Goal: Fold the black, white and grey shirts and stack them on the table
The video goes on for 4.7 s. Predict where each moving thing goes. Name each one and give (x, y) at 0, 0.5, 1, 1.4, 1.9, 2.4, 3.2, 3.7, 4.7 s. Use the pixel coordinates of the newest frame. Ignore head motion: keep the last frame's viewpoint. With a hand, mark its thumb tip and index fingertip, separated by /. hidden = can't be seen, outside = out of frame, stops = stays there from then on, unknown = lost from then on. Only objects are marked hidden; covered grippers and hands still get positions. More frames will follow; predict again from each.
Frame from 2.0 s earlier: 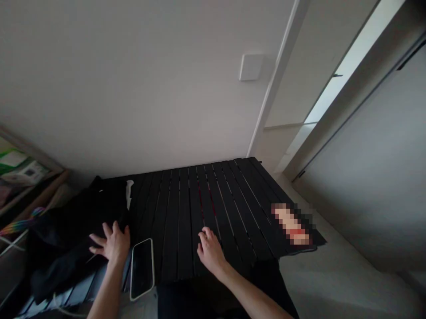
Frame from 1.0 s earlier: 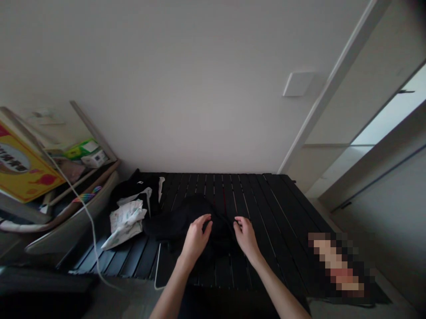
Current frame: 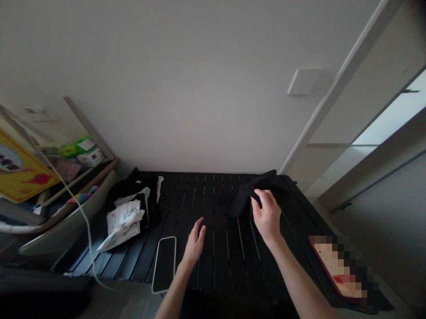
black T-shirt: (250, 202) (230, 233) (230, 235) (231, 235) (234, 235) (236, 236) (245, 232) (233, 208) (233, 207)
phone in a white case: (164, 264) (164, 264) (161, 265) (156, 264) stops
left hand: (204, 227)/(204, 219) (206, 227)/(203, 219) (189, 241)/(186, 228) (188, 234)/(185, 225) (223, 234)/(224, 224) (228, 238)/(234, 230) (207, 223)/(209, 219) (182, 206)/(175, 198) (204, 215)/(209, 214)
right hand: (254, 198)/(252, 192) (239, 236)/(235, 227) (240, 234)/(242, 219) (251, 246)/(244, 236) (252, 237)/(249, 226) (257, 229)/(245, 228) (301, 211)/(295, 197) (282, 196)/(293, 188) (257, 220)/(255, 224)

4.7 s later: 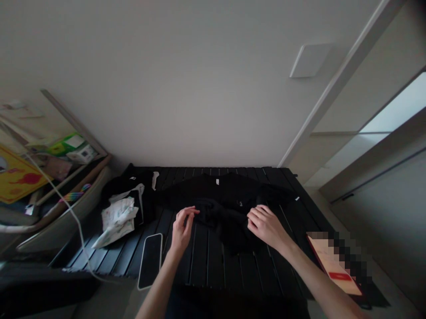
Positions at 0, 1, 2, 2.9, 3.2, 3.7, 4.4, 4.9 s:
black T-shirt: (225, 206) (224, 236) (218, 220) (222, 223) (219, 227) (220, 232) (225, 238) (229, 241)
left hand: (194, 215)/(199, 214) (167, 238)/(172, 236) (203, 200)/(200, 190) (194, 200)/(194, 194) (182, 213)/(178, 204) (182, 228)/(173, 219) (200, 300)/(203, 271) (192, 303)/(201, 275)
right hand: (250, 219)/(248, 223) (287, 259)/(284, 262) unknown

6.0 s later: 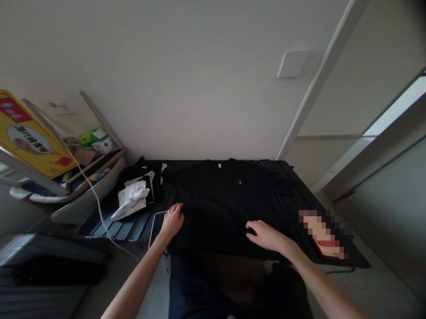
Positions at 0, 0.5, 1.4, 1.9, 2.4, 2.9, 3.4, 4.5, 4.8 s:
black T-shirt: (226, 208) (224, 211) (232, 210) (239, 209) (237, 208) (235, 208) (238, 207) (235, 205) (234, 204)
left hand: (181, 214)/(183, 205) (184, 191)/(183, 187) (188, 180)/(183, 168) (219, 196)/(227, 183) (202, 203)/(203, 194) (193, 223)/(197, 218) (207, 225)/(211, 223) (211, 184)/(209, 176) (210, 174)/(206, 167)
right hand: (249, 235)/(246, 231) (237, 225)/(236, 213) (237, 224)/(238, 211) (238, 224)/(238, 211) (238, 222)/(237, 210) (224, 198)/(225, 191) (229, 183)/(233, 174) (229, 188)/(233, 180) (228, 188)/(233, 178)

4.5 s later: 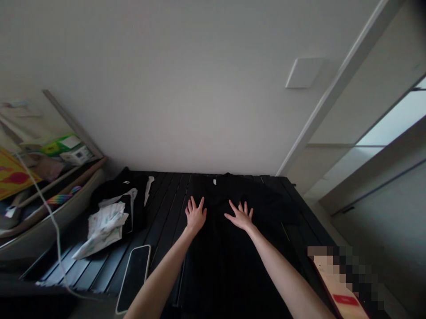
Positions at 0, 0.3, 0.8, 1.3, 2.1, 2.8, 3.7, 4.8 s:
black T-shirt: (233, 237) (232, 236) (229, 231) (226, 227) (235, 243) (241, 257) (240, 248) (238, 247)
left hand: (205, 210)/(202, 198) (204, 196)/(199, 185) (198, 182)/(194, 173) (203, 191)/(202, 182) (199, 222)/(199, 210) (195, 230)/(197, 217) (216, 239)/(215, 223) (218, 242)/(218, 225)
right hand: (226, 215)/(231, 202) (225, 214)/(231, 201) (222, 200)/(228, 189) (220, 202)/(226, 192) (216, 249)/(215, 247) outside/(217, 289) outside (241, 234)/(240, 225)

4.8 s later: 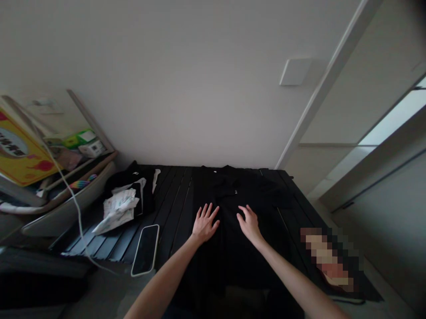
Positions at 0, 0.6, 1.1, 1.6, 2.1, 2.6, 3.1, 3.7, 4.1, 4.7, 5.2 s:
black T-shirt: (236, 225) (238, 225) (230, 224) (215, 221) (213, 223) (214, 222) (216, 225) (212, 229) (214, 231) (216, 225) (216, 222)
right hand: (239, 214)/(238, 207) (267, 197)/(271, 195) (243, 184)/(249, 175) (203, 191)/(199, 193) (220, 207)/(218, 201) (222, 228)/(218, 220) (240, 271)/(230, 249) (239, 295)/(225, 271) (258, 280)/(231, 275) (241, 239)/(244, 223) (245, 225)/(244, 225)

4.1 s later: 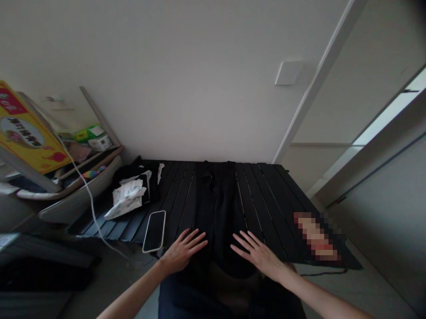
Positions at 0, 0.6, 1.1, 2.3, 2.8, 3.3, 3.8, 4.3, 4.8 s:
black T-shirt: (216, 214) (219, 208) (218, 207) (218, 205) (217, 206) (218, 205) (217, 205) (218, 197) (218, 186)
left hand: (188, 256)/(209, 243) (197, 218)/(196, 208) (205, 217)/(202, 205) (201, 187)/(202, 176) (201, 184)/(197, 172) (220, 188)/(220, 180) (209, 207)/(205, 199) (203, 196)/(208, 192) (212, 171)/(211, 161)
right hand: (256, 253)/(232, 248) (241, 219)/(244, 207) (245, 208)/(243, 208) (242, 212)/(239, 200) (242, 217)/(240, 204) (242, 217)/(242, 203) (241, 211)/(245, 202) (239, 200)/(237, 194) (223, 175)/(227, 166)

